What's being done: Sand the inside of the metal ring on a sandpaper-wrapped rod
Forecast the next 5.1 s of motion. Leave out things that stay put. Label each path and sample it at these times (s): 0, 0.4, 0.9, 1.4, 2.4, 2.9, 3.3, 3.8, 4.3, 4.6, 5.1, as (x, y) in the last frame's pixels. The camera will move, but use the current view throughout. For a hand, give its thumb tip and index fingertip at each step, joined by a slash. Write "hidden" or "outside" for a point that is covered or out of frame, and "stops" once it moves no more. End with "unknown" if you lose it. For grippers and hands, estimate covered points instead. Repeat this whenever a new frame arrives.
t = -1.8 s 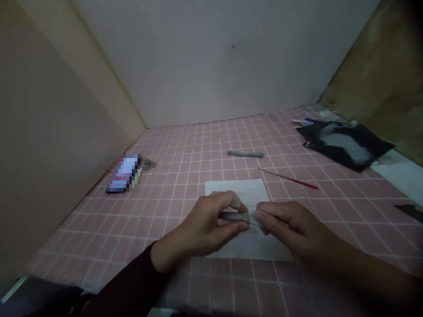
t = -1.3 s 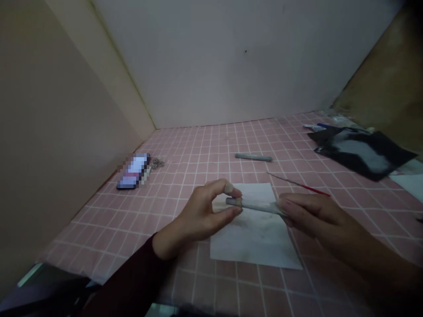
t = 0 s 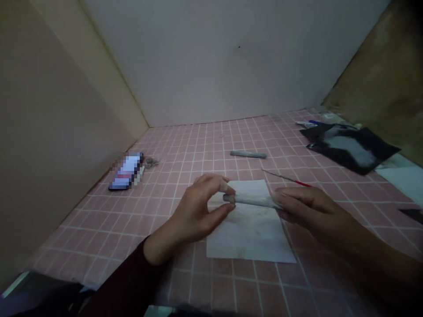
metal ring: (233, 199) (244, 209) (252, 216) (250, 216) (253, 216) (229, 194) (247, 212) (241, 205) (248, 220) (248, 221) (235, 203)
sandpaper-wrapped rod: (252, 201) (250, 209) (250, 216) (249, 216) (253, 216) (253, 197) (250, 211) (249, 206) (247, 220) (246, 220) (250, 204)
left hand: (238, 211)/(241, 202) (244, 215)/(244, 204) (252, 225)/(253, 213) (245, 220)/(246, 211) (243, 218)/(243, 205) (235, 206)/(236, 196) (239, 210)/(243, 202) (240, 212)/(244, 203) (247, 226)/(250, 218) (245, 223)/(247, 215) (241, 214)/(243, 203)
right hand: (264, 204)/(282, 225) (265, 204)/(281, 227) (258, 211)/(277, 234) (264, 208)/(282, 231) (265, 208)/(277, 229) (271, 202)/(283, 224) (268, 205)/(281, 227) (267, 205)/(282, 229) (262, 226)/(267, 236) (266, 221)/(274, 236) (268, 205)/(283, 228)

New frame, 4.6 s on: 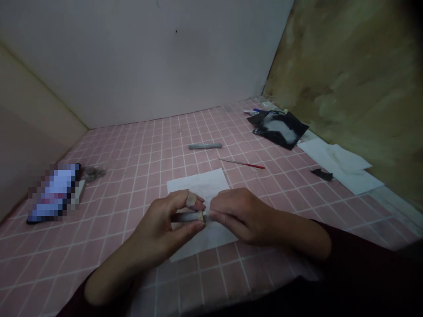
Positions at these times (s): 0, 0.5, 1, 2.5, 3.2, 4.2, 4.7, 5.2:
metal ring: (201, 216) (187, 201) (201, 211) (198, 206) (201, 210) stops
sandpaper-wrapped rod: (198, 216) (201, 198) (201, 211) (199, 206) (201, 209) stops
left hand: (198, 218)/(200, 210) (194, 210)/(195, 198) (198, 214)/(201, 204) (195, 211)/(196, 200) stops
right hand: (214, 212)/(225, 223) (215, 195)/(230, 213) (213, 201)/(229, 218) (215, 197)/(229, 215) (215, 198)/(230, 217) stops

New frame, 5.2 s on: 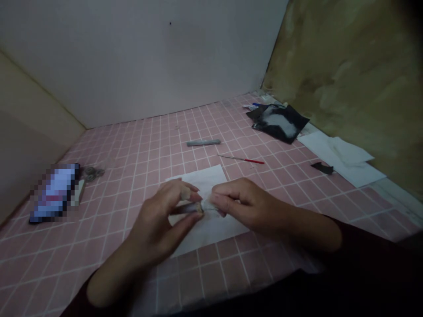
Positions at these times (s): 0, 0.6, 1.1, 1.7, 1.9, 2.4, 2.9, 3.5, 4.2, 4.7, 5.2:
metal ring: (199, 207) (192, 202) (202, 209) (201, 215) (189, 205) (198, 208) (201, 207) (204, 209) (197, 214) (183, 201) (194, 213)
sandpaper-wrapped rod: (199, 207) (196, 201) (201, 209) (197, 215) (197, 204) (195, 208) (197, 208) (200, 209) stops
left hand: (193, 210)/(195, 199) (193, 211)/(196, 198) (198, 216)/(201, 202) (201, 220)/(201, 213) (190, 212)/(192, 200) (192, 210)/(193, 198) (199, 215)/(199, 202) (195, 214)/(196, 202) (198, 218)/(192, 206) (195, 216)/(188, 204) (197, 219)/(192, 209)
right hand: (213, 196)/(229, 214) (213, 195)/(228, 213) (211, 203)/(227, 219) (210, 218)/(221, 225) (214, 198)/(229, 215) (213, 197)/(229, 214) (209, 201)/(224, 219) (212, 198)/(227, 216) (207, 202)/(225, 217) unknown

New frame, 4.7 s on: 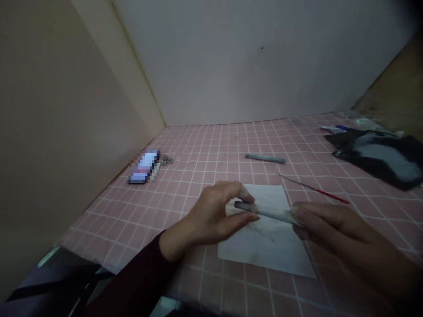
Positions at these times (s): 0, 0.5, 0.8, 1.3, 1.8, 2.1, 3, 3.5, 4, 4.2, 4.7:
metal ring: (254, 209) (264, 225) (267, 229) (272, 228) (265, 227) (252, 208) (271, 227) (253, 208) (271, 229) (260, 215) (268, 227)
sandpaper-wrapped rod: (270, 227) (270, 226) (271, 230) (272, 229) (261, 225) (270, 211) (271, 226) (267, 212) (268, 228) (266, 215) (267, 226)
left hand: (266, 228)/(259, 213) (266, 232)/(261, 219) (274, 238)/(266, 225) (282, 248)/(272, 225) (279, 244)/(270, 225) (257, 222)/(257, 209) (261, 225)/(263, 215) (259, 221)/(261, 211) (263, 231)/(265, 220) (262, 228)/(263, 214) (262, 228)/(266, 217)

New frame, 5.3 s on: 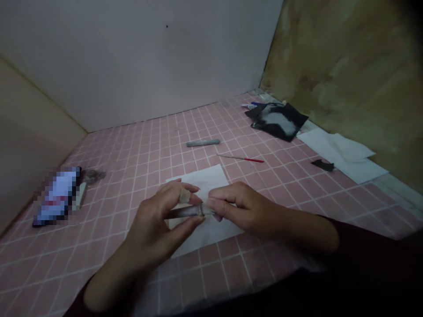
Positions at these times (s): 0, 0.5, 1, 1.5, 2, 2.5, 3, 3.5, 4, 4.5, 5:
metal ring: (200, 210) (200, 198) (197, 190) (185, 182) (198, 192) (187, 183) (197, 193) (183, 176) (173, 175) (182, 176) (187, 185)
sandpaper-wrapped rod: (196, 210) (195, 199) (196, 191) (198, 182) (199, 193) (197, 182) (198, 193) (223, 154) (213, 164) (212, 162) (213, 174)
left hand: (193, 213)/(193, 200) (197, 210)/(199, 195) (198, 194)/(196, 188) (189, 188)/(189, 181) (194, 193)/(192, 186) (191, 191)/(189, 182) (198, 196)/(196, 188) (183, 184)/(182, 171) (171, 181)/(177, 165) (184, 183)/(184, 170) (191, 190)/(188, 187)
right hand: (213, 197)/(228, 216) (210, 198)/(225, 212) (209, 186)/(224, 197) (206, 175)/(220, 190) (207, 180)/(222, 196) (210, 177)/(224, 193) (207, 183)/(223, 199) (241, 144)/(249, 168) (230, 153)/(242, 174) (225, 155)/(236, 174) (224, 171)/(242, 176)

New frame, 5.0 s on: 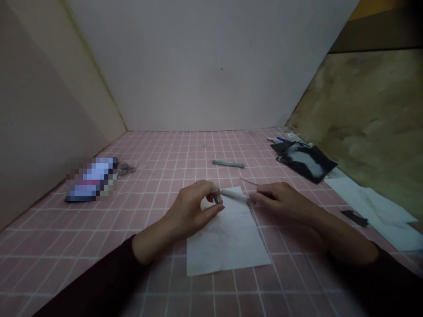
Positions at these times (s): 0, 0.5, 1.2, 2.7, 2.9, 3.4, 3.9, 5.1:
metal ring: (217, 200) (228, 208) (245, 202) (235, 215) (249, 197) (248, 210) (238, 215) (235, 216)
left hand: (220, 206)/(219, 202) (228, 216)/(228, 210) (255, 261)/(238, 236) (263, 289)/(242, 258) (259, 279)/(242, 251) (256, 277)/(237, 255) (253, 275)/(236, 258) (251, 275)/(237, 258)
right hand: (251, 196)/(267, 206) (235, 215)/(232, 214) (248, 202)/(240, 205) (238, 228)/(234, 214) (247, 206)/(247, 199) (246, 222)/(245, 210) (240, 228)/(237, 213) (238, 221)/(236, 216)

